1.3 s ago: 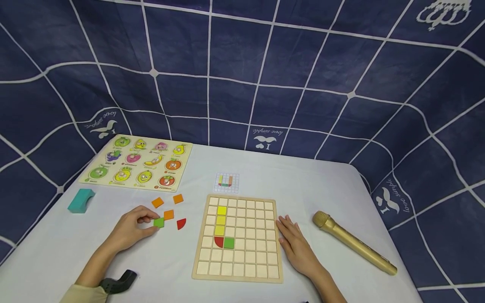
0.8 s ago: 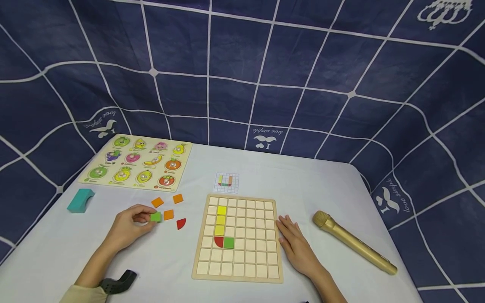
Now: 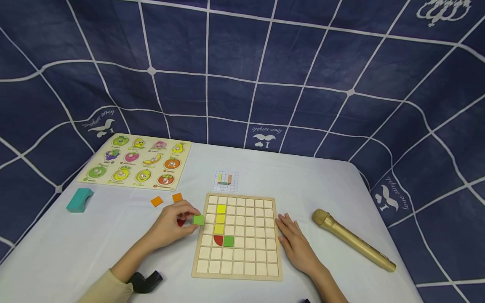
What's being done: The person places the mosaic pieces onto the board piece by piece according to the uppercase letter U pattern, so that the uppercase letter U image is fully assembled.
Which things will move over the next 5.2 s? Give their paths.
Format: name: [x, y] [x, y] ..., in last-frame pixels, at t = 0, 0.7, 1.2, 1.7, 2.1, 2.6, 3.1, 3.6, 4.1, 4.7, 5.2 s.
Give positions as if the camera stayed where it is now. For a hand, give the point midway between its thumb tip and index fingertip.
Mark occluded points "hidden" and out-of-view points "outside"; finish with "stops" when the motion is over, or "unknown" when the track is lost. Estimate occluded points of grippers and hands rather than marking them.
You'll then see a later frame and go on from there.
green square mosaic tile: [199, 220] [234, 236] [240, 240] stops
red quarter-circle mosaic tile: [180, 222] [180, 222] [180, 222] [180, 222] [180, 222] [180, 222] [180, 222] [180, 222] [181, 221] [180, 220] [198, 220]
left hand: [194, 226] [232, 241] [238, 245] [238, 247] [234, 242] [191, 221] [176, 223] [175, 226] [176, 227] [175, 225] [196, 226]

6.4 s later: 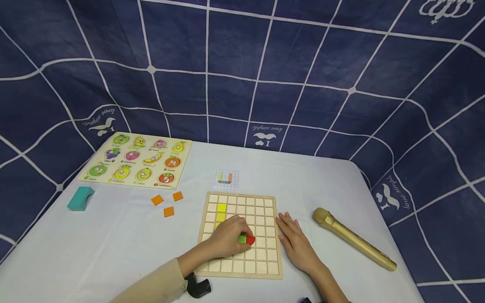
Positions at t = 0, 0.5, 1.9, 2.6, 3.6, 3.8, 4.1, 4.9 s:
orange square mosaic tile: hidden hidden [169, 212] [169, 212] [169, 212] [170, 212] [174, 209] [237, 218]
left hand: [249, 247] [249, 247] [165, 210] [161, 215] [161, 217] [161, 216] [167, 214] [232, 223]

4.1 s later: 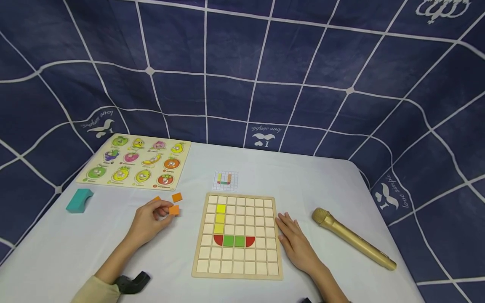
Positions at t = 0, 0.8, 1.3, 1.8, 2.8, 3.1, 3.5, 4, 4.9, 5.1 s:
orange square mosaic tile: [174, 210] [236, 218] [251, 227] stops
left hand: [167, 215] [231, 223] [247, 232] [247, 234] [233, 220] [195, 202] [155, 190] [148, 198] [148, 205] [147, 205]

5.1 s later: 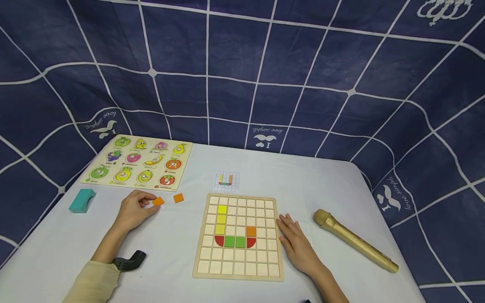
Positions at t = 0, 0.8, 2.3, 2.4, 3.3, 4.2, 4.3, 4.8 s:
orange square mosaic tile: [158, 202] [158, 199] [247, 216] [249, 217] [251, 221] stops
left hand: [149, 205] [150, 202] [244, 220] [246, 221] [249, 224] [182, 193] [172, 191] [170, 198]

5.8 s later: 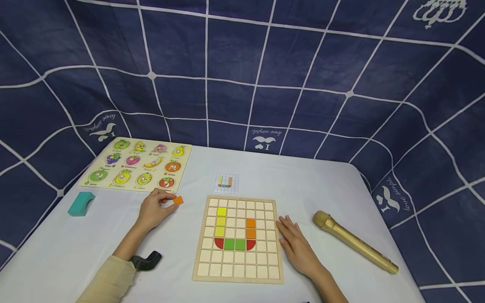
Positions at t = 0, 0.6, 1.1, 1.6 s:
orange square mosaic tile: [178, 200] [178, 199] [200, 199] hidden
left hand: [170, 204] [171, 203] [194, 203] unknown

